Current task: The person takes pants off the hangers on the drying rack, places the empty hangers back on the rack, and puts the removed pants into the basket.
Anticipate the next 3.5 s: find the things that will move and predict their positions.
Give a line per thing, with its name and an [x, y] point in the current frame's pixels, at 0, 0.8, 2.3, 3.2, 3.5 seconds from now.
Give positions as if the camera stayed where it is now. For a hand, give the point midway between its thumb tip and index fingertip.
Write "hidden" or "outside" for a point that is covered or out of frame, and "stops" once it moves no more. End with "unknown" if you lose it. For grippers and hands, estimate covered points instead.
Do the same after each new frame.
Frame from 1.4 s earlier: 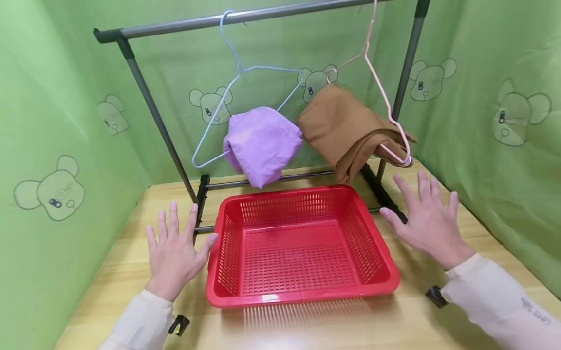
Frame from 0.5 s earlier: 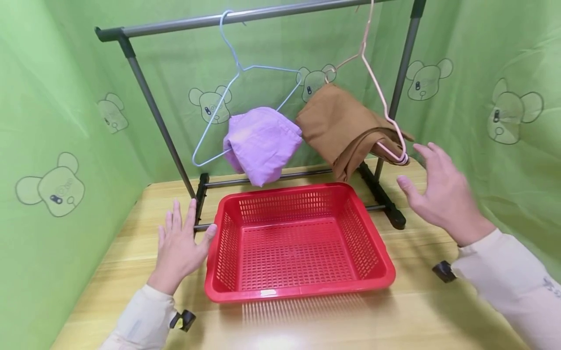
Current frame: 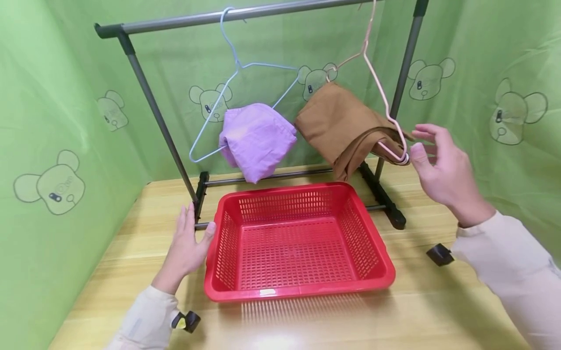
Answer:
left hand: [217, 212] [223, 217] [229, 225] stops
right hand: [426, 134] [404, 122] [394, 118] [400, 117] [400, 114]

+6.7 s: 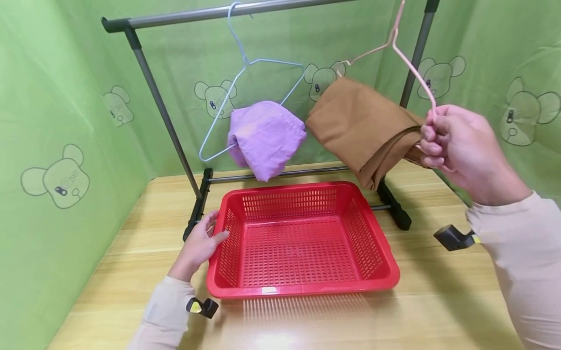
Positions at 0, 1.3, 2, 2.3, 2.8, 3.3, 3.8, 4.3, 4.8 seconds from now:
brown pants: [364, 130] [358, 147] [360, 150] [362, 152] [362, 157] [360, 161] [358, 162] stops
pink hanger: [398, 58] [389, 80] [391, 82] [393, 84] [392, 88] [389, 92] [387, 93] stops
left hand: [238, 220] [232, 196] [253, 184] [262, 182] [280, 184] [300, 183] [309, 181] [320, 181] [328, 180]
right hand: [438, 119] [432, 136] [436, 141] [438, 145] [441, 151] [439, 157] [438, 158] [436, 159] [433, 159]

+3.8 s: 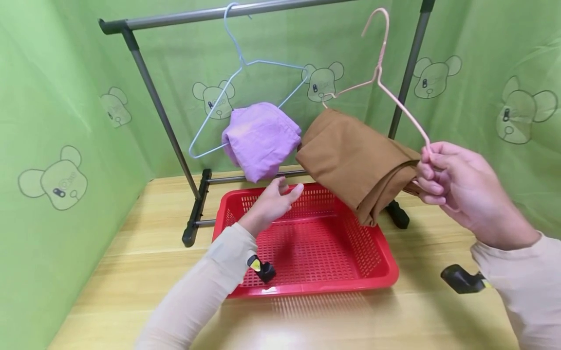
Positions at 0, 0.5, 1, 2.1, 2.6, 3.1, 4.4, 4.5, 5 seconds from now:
left hand: [307, 181] [319, 181] [326, 180] [351, 169] [353, 167] [360, 167] [366, 161] [365, 160] [363, 153]
right hand: [434, 158] [433, 159] [430, 159] [432, 162] [432, 163] [437, 165] [446, 164] [444, 164] [440, 164]

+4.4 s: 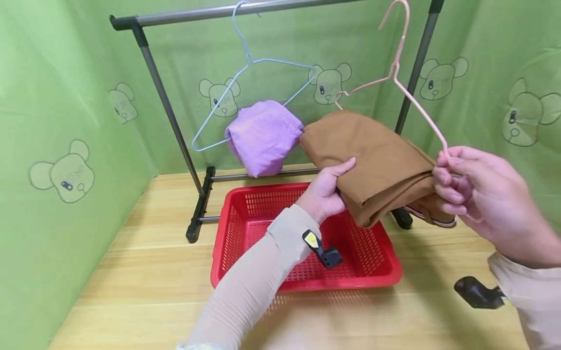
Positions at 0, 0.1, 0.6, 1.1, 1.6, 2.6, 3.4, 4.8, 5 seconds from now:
brown pants: [372, 164] [371, 164] [369, 163] [376, 167] [374, 160] [354, 147] [340, 138] [327, 134] [326, 135]
pink hanger: [400, 91] [399, 92] [394, 97] [394, 102] [401, 94] [386, 84] [379, 98] [378, 103] [378, 104]
left hand: [371, 161] [370, 159] [368, 152] [374, 154] [377, 146] [358, 138] [348, 133] [328, 126] [325, 127]
right hand: [452, 164] [450, 163] [446, 164] [447, 164] [454, 161] [436, 145] [429, 150] stops

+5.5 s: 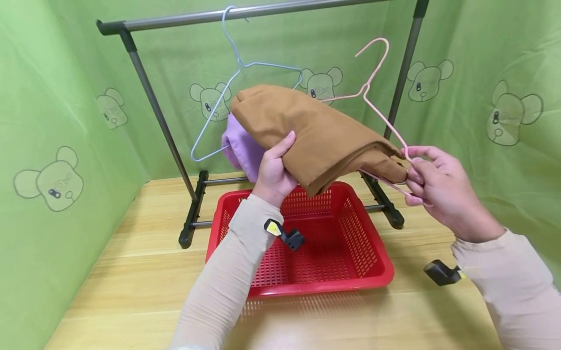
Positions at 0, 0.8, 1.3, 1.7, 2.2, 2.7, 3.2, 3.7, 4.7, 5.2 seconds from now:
brown pants: [313, 136] [310, 135] [309, 136] [310, 141] [315, 147] [321, 157] [325, 170] [331, 177] [331, 195] [330, 204]
pink hanger: [367, 108] [371, 107] [394, 105] [396, 105] [394, 104] [393, 104] [394, 100] [392, 100] stops
left hand: [311, 131] [307, 131] [304, 131] [307, 134] [311, 139] [313, 145] [316, 151] [319, 155] [322, 175] [323, 181]
right hand: [417, 155] [423, 154] [431, 155] [435, 154] [433, 152] [431, 152] [433, 150] [431, 148] stops

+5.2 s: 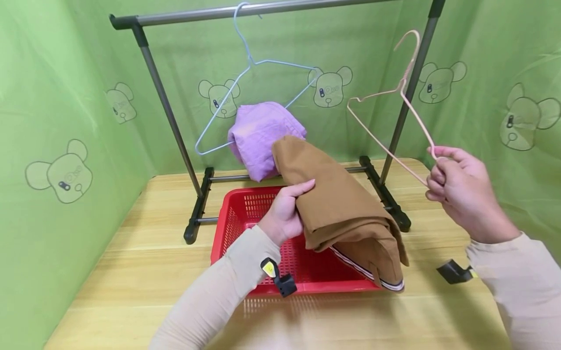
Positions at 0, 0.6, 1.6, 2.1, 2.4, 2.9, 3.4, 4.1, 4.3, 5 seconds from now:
brown pants: [338, 205] [333, 209] [338, 203] [329, 202] [324, 205] [314, 210] [307, 215] [304, 222] [302, 224] [301, 229]
left hand: [331, 181] [325, 185] [330, 180] [324, 183] [318, 185] [310, 191] [301, 196] [292, 200] stops

